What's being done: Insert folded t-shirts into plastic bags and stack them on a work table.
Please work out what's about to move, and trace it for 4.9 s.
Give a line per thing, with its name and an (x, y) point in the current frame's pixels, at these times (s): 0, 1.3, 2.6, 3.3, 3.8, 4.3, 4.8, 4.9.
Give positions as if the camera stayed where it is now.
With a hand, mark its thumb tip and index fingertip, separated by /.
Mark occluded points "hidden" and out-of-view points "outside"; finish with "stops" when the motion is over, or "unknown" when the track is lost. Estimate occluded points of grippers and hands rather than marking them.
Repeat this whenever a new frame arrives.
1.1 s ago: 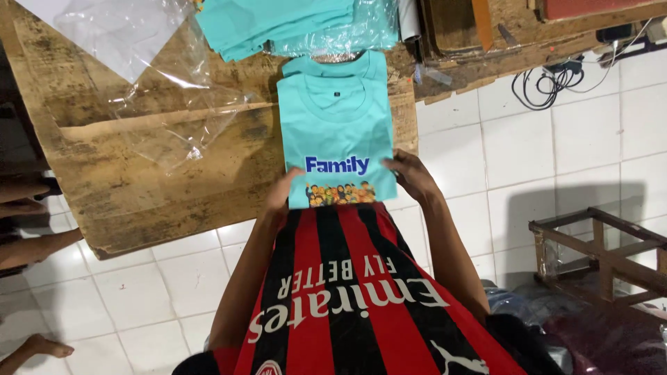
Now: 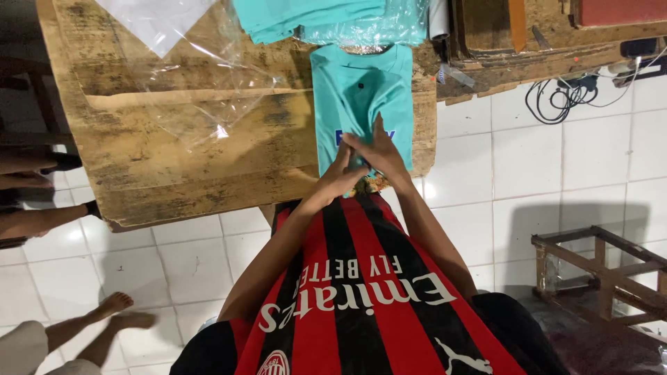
folded turquoise Family t-shirt: (362, 123) (243, 120) (195, 95) (193, 103) (203, 102) (207, 106) (224, 122) (222, 123)
clear plastic bag: (200, 81) (167, 46) (199, 90) (201, 105) (209, 107) (209, 105) (229, 125) (228, 127)
left hand: (365, 165)/(343, 135) (197, 116)/(198, 101) (191, 130)/(186, 126) (182, 136)/(192, 139) (212, 159)/(221, 147) (200, 158)/(187, 149) (196, 167)/(191, 152) (201, 161)/(157, 143)
right hand: (343, 134)/(380, 112) (262, 154)/(253, 129) (202, 130)/(211, 73) (167, 116)/(149, 92) (190, 135)/(180, 108) (282, 123)/(304, 102) (278, 149)/(279, 134) (285, 148)/(290, 138)

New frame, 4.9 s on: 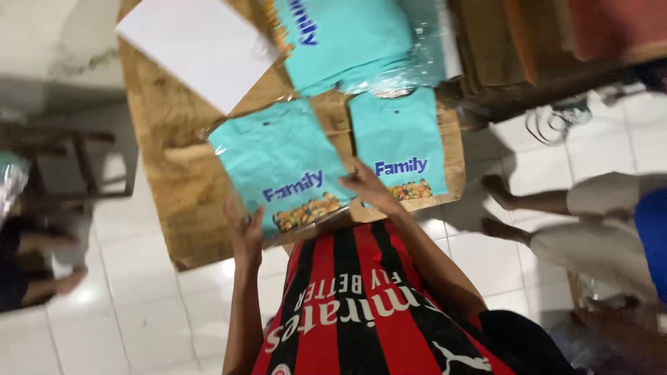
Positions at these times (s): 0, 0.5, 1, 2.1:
folded turquoise Family t-shirt: (280, 167) (325, 153) (236, 155) (239, 162)
clear plastic bag: (281, 171) (322, 152) (236, 161) (240, 166)
left hand: (263, 202)/(222, 189) (273, 217)/(296, 189) (239, 252)/(268, 243) (197, 182)/(194, 163)
right hand: (337, 185)/(339, 176) (329, 65)/(310, 61) (269, 179)/(267, 167) (289, 155)/(286, 144)

